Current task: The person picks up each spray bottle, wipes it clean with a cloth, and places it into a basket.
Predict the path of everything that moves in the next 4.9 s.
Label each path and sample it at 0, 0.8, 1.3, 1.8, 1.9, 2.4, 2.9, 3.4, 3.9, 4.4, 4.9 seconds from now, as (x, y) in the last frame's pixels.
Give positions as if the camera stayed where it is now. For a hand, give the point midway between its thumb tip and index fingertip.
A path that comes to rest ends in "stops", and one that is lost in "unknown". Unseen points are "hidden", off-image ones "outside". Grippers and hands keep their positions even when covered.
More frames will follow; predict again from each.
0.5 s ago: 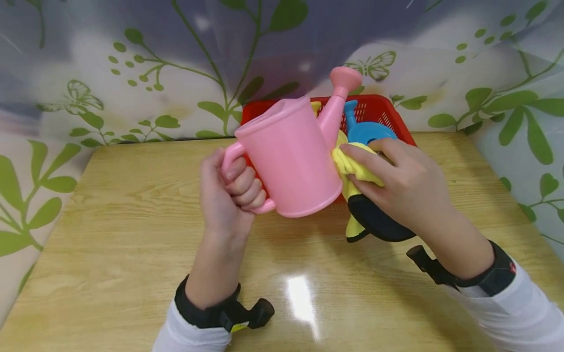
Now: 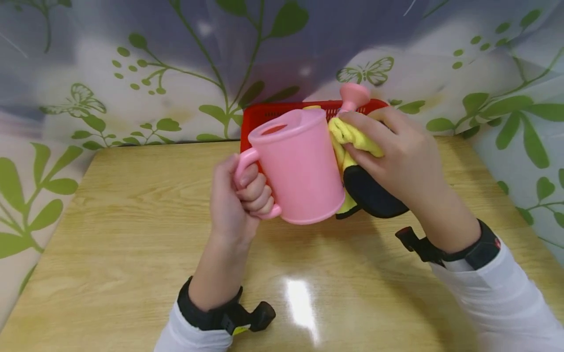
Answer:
pink watering can: (300, 167) (289, 159) (282, 143) (288, 150) (287, 149) (280, 142) (272, 138) (264, 135) (268, 162) (261, 139) (270, 148)
yellow and black cloth: (361, 173) (399, 146) (402, 160) (396, 151) (392, 154) (362, 182) (344, 184) (332, 190) (315, 177) (330, 183) (368, 188)
left hand: (244, 172) (249, 175) (272, 179) (296, 194) (298, 192) (299, 187) (302, 181) (309, 179) (319, 195) (303, 187) (290, 186)
right hand: (344, 132) (391, 101) (389, 117) (366, 111) (361, 117) (338, 152) (328, 150) (309, 148) (269, 133) (302, 152) (335, 167)

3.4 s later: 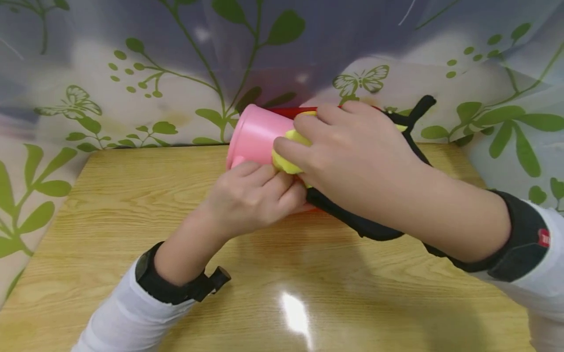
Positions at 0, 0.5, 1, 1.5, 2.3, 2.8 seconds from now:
pink watering can: (259, 140) (263, 167) (256, 143) (265, 153) (256, 153) hidden
yellow and black cloth: (326, 196) (310, 182) (325, 189) (363, 194) (334, 181) hidden
left hand: (303, 184) (314, 201) (298, 192) (285, 191) (285, 195) unknown
right hand: (304, 153) (264, 138) (297, 157) (330, 172) (292, 153) unknown

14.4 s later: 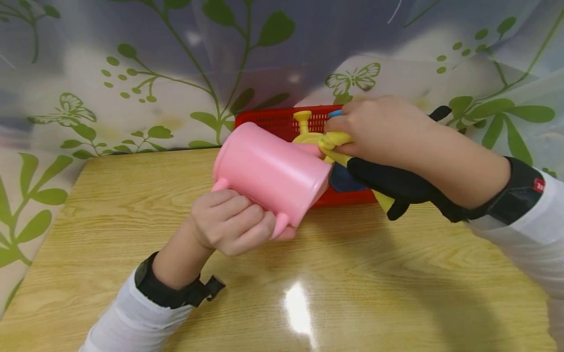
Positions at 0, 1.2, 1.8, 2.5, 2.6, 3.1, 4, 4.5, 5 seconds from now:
pink watering can: (272, 173) (268, 164) (248, 146) (252, 143) (255, 141) (260, 139) (270, 153) (272, 162) (272, 163)
yellow and black cloth: (372, 175) (356, 168) (391, 170) (413, 173) (415, 173) (418, 174) (427, 167) (441, 162) (456, 158)
left hand: (281, 216) (278, 205) (241, 167) (218, 129) (222, 132) (251, 146) (272, 171) (280, 190) (282, 192)
right hand: (336, 149) (316, 140) (355, 134) (378, 132) (380, 131) (383, 135) (396, 124) (413, 118) (431, 118)

